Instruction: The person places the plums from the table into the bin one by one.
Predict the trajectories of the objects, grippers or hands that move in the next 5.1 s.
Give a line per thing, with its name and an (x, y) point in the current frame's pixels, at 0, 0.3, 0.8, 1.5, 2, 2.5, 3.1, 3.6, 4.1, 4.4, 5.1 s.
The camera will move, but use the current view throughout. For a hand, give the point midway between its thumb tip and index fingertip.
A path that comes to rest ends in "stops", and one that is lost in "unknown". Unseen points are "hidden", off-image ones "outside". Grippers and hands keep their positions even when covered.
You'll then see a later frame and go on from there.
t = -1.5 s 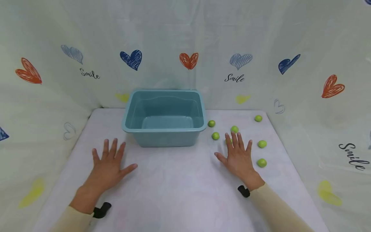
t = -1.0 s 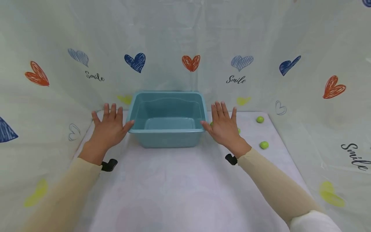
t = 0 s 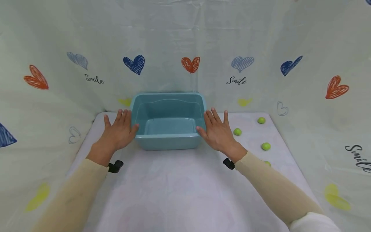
light blue plastic bin: (169, 122) (169, 122) (170, 122) (168, 133) (169, 145) (168, 147) (168, 148) (169, 148) stops
left hand: (130, 117) (138, 124) (137, 127) (134, 142) (133, 158) (134, 162) (134, 164) (130, 151) (130, 147) stops
right hand: (200, 120) (197, 124) (197, 126) (199, 140) (202, 154) (200, 157) (200, 160) (200, 159) (204, 157) (226, 145) (270, 161)

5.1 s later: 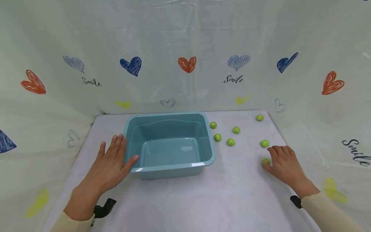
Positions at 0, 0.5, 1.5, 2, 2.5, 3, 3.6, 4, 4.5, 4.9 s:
small green plum: (265, 162) (265, 162) (259, 152) (240, 139) (203, 122) (166, 132) (159, 140) (161, 142) (162, 142) (164, 162)
right hand: (269, 158) (269, 165) (263, 153) (243, 140) (205, 124) (168, 134) (160, 140) (161, 143) stops

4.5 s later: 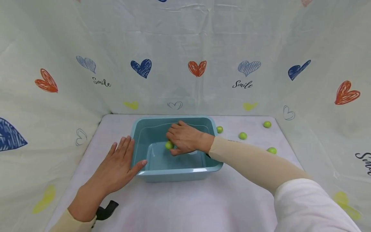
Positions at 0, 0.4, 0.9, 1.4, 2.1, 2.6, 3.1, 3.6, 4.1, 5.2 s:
small green plum: (169, 145) (171, 165) stops
small green plum: (272, 151) (272, 151) (272, 151) (272, 151) (272, 151) (272, 151) (272, 151) (270, 150) (270, 150) (240, 120)
right hand: (169, 146) (168, 147) (171, 132) (211, 116) (251, 137) (273, 148) (277, 152) (274, 152) (273, 152) (242, 122)

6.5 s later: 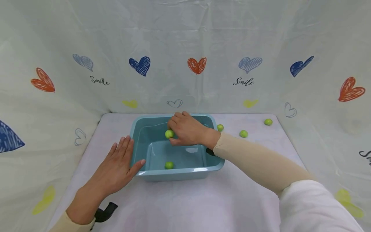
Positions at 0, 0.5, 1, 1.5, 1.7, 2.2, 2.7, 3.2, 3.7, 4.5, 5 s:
small green plum: (169, 134) (170, 137) (170, 136) (170, 136) (170, 136) (175, 154) stops
right hand: (169, 135) (170, 138) (169, 138) (170, 138) (170, 138) (170, 139) (169, 137) (185, 114) (233, 111) (244, 140) (241, 147)

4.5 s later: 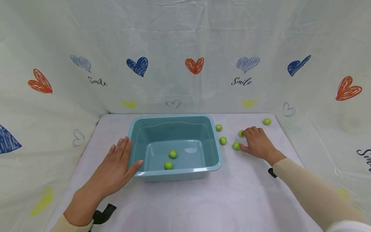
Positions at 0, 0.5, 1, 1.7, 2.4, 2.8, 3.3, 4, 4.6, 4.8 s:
small green plum: (237, 146) (237, 146) (236, 146) (238, 144) (240, 132) (223, 122) (193, 137) (187, 144) stops
right hand: (242, 140) (239, 147) (238, 148) (240, 145) (241, 133) (225, 125) (194, 139) (188, 146) stops

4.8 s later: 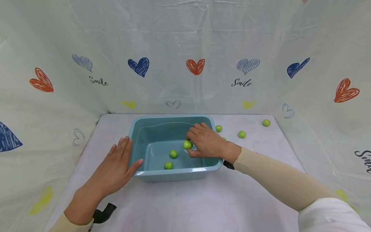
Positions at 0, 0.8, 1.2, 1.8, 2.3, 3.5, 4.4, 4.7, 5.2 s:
small green plum: (187, 144) (187, 144) (186, 159) stops
small green plum: (242, 135) (242, 135) (242, 135) (242, 135) (242, 135) (242, 135) (244, 130) (239, 126) (221, 118)
right hand: (188, 146) (188, 146) (187, 146) (188, 142) (231, 115) (245, 136) (247, 131) (240, 126) (222, 119)

